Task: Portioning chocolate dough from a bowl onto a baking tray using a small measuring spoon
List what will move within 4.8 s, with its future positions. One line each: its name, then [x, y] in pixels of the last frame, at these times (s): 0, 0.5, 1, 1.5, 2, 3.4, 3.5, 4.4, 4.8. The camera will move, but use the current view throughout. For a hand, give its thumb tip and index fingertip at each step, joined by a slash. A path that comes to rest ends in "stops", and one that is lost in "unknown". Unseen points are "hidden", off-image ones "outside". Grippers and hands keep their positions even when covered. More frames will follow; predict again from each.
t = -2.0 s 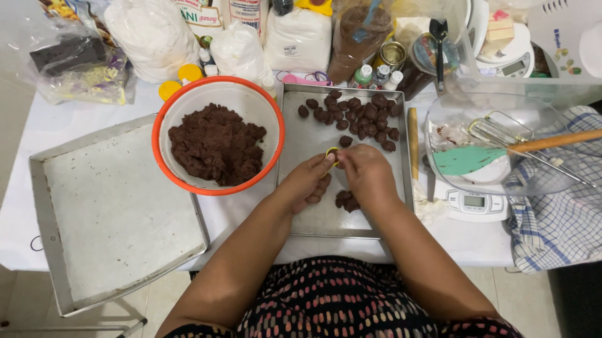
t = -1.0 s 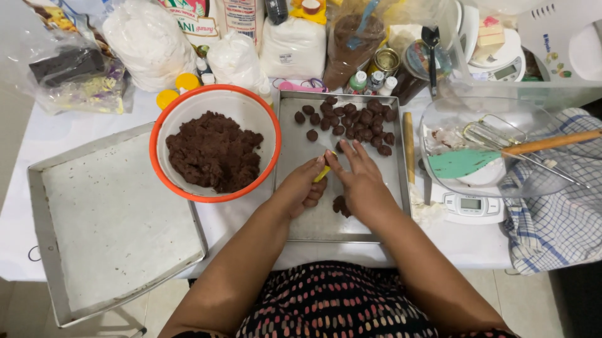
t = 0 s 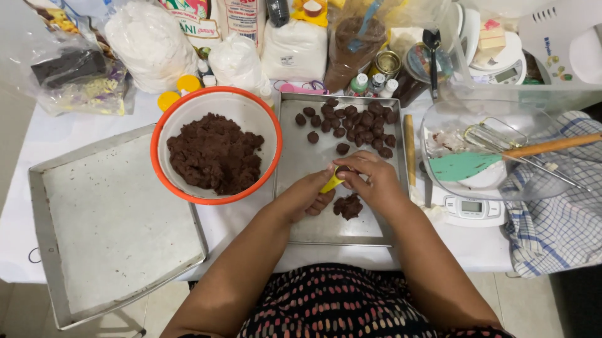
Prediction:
yellow measuring spoon: [332, 182] [326, 176] [330, 174] [327, 169] [323, 166] [323, 165] [323, 165] [327, 176] [322, 172]
chocolate dough portion: [342, 172] [342, 168] [341, 165] [353, 162] [352, 137] stops
chocolate dough portion: hidden hidden hidden hidden hidden [351, 202] [352, 202] [338, 166] [326, 161]
left hand: [333, 165]/[341, 182] [328, 165]/[338, 168] [327, 164]/[337, 171] [322, 158]/[333, 172] [317, 156]/[334, 172] [317, 156]/[334, 171] [317, 156]/[334, 171] [327, 161]/[336, 174] [322, 161]/[327, 171]
right hand: [338, 172]/[334, 159] [336, 171]/[329, 164] [348, 161]/[344, 156] [355, 158]/[352, 149] [361, 142]/[355, 135] [356, 212]/[348, 204] [358, 210]/[349, 205] [341, 168]/[336, 151] [333, 172]/[325, 158]

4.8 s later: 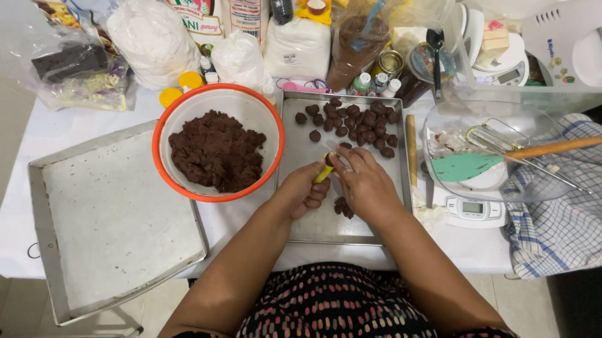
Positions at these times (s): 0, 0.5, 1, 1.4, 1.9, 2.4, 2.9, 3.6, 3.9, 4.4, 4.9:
yellow measuring spoon: [325, 171] [325, 173] [331, 178] [330, 168] [330, 170] [327, 172] [333, 173] [335, 177] [329, 167] [319, 156] [320, 157]
chocolate dough portion: [330, 160] [332, 160] [334, 161] [335, 162] [336, 163] [336, 160] [340, 165] [344, 170] [347, 159] [308, 119] [308, 119]
left hand: [325, 159]/[330, 170] [328, 158]/[336, 166] [336, 165]/[343, 172] [330, 158]/[338, 170] [326, 151]/[334, 174] [326, 153]/[336, 169] [333, 158]/[342, 171] [335, 171]/[345, 172] [326, 164]/[338, 168] [315, 153]/[329, 159] [316, 154]/[330, 160]
right hand: [337, 171]/[329, 157] [336, 176]/[329, 150] [339, 170]/[337, 162] [357, 158]/[358, 149] [361, 178]/[342, 155] [333, 190]/[327, 158] [352, 170]/[352, 146] [348, 171]/[343, 157] [349, 158]/[347, 150] [365, 171]/[347, 165] [351, 208]/[346, 202]

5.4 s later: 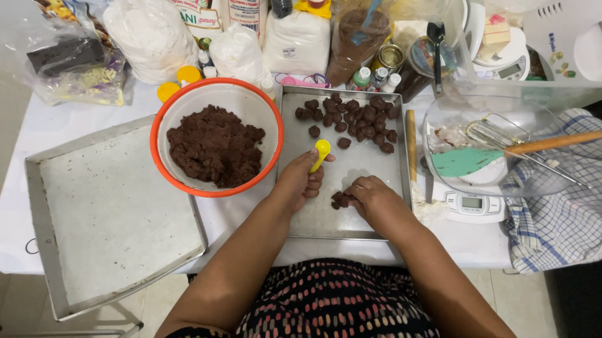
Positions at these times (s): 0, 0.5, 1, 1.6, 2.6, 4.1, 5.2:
yellow measuring spoon: [320, 154] [329, 159] [330, 172] [332, 158] [334, 175] [333, 171] [334, 179]
chocolate dough portion: [350, 197] [358, 173] [338, 160] [335, 157] [341, 163] [340, 163] [344, 167]
left hand: [317, 150]/[331, 158] [325, 154]/[335, 159] [331, 161]/[341, 163] [335, 160]/[341, 164] [336, 161]/[345, 164] [337, 162]/[345, 166] [338, 164]/[347, 178]
right hand: [351, 204]/[347, 195] [358, 176]/[355, 162] [338, 164]/[338, 154] [337, 158]/[337, 154] [342, 162]/[343, 159] [338, 171]/[338, 155] [342, 168]/[341, 159]

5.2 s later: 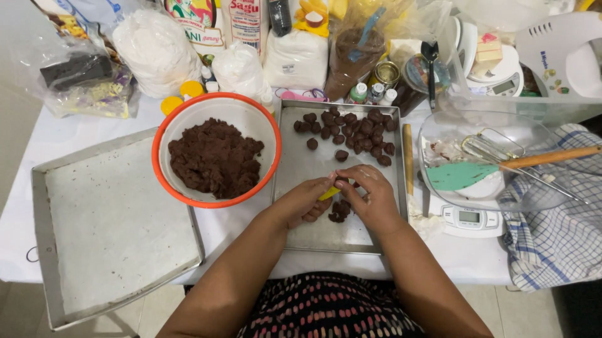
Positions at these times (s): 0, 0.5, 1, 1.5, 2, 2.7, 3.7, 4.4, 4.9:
yellow measuring spoon: [330, 192] [329, 190] [329, 186] [330, 179] [318, 167] [305, 160] [307, 160] [306, 160] [311, 162]
chocolate dough portion: [340, 180] [341, 178] [339, 177] [351, 169] [325, 145] [287, 109] stops
chocolate dough portion: hidden hidden hidden hidden hidden [342, 207] [345, 179] hidden hidden
left hand: [333, 177]/[343, 191] [332, 168]/[336, 193] [330, 167]/[337, 189] [329, 166]/[338, 184] [312, 158]/[329, 172] [299, 152]/[319, 163] [300, 154]/[321, 164] [301, 152]/[320, 163] [304, 152]/[324, 166]
right hand: [337, 182]/[336, 173] [337, 180]/[336, 169] [341, 177]/[335, 169] [356, 168]/[350, 159] [342, 129]/[338, 112] [346, 219]/[338, 206] [347, 180]/[338, 176] [357, 208]/[353, 199] [357, 211]/[352, 201]

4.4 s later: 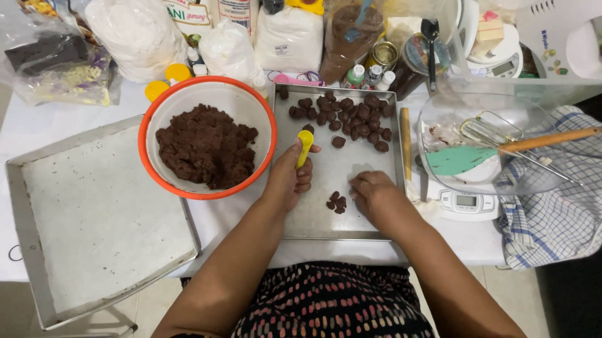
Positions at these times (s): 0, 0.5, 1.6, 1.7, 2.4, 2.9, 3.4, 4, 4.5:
yellow measuring spoon: [304, 147] [309, 149] [320, 161] [320, 158] [312, 158] [322, 162] [325, 168] [323, 159] [321, 164]
left hand: [298, 139]/[318, 150] [301, 139]/[322, 153] [318, 148]/[329, 158] [316, 147]/[328, 155] [308, 148]/[322, 151] [318, 154]/[327, 152] [324, 156]/[332, 155] [323, 153]/[330, 156] [317, 149]/[328, 152]
right hand: [356, 195]/[351, 186] [357, 199]/[351, 189] [324, 174]/[318, 149] [337, 162]/[333, 160] [339, 203]/[333, 200] [349, 169]/[346, 161] [333, 161]/[330, 157] [340, 158]/[340, 151] [337, 175]/[326, 154]

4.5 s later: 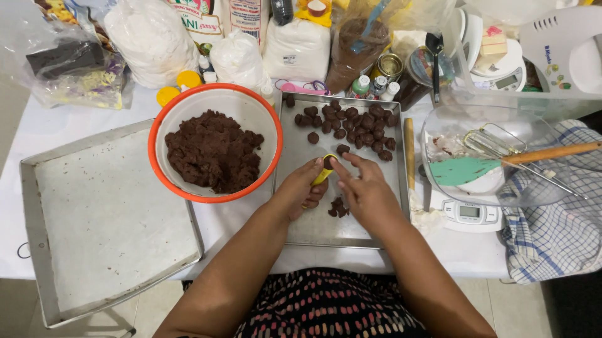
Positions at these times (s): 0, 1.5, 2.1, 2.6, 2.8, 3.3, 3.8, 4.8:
yellow measuring spoon: [325, 171] [322, 171] [322, 167] [326, 171] [325, 169] [330, 184] [331, 185] [322, 165]
chocolate dough portion: [329, 162] [327, 161] [327, 160] [332, 163] [329, 162] [341, 177] [342, 177] [357, 161]
left hand: [322, 157]/[332, 160] [312, 148]/[333, 167] [311, 145]/[336, 164] [319, 149]/[337, 167] [317, 148]/[334, 168] [336, 160]/[341, 186] [333, 161]/[337, 187] [318, 151]/[330, 171]
right hand: [341, 183]/[330, 161] [333, 186]/[326, 156] [336, 181]/[344, 143] [352, 171]/[345, 165] [362, 175]/[346, 166] [336, 182]/[338, 170] [334, 185]/[337, 166] [362, 158]/[355, 151]

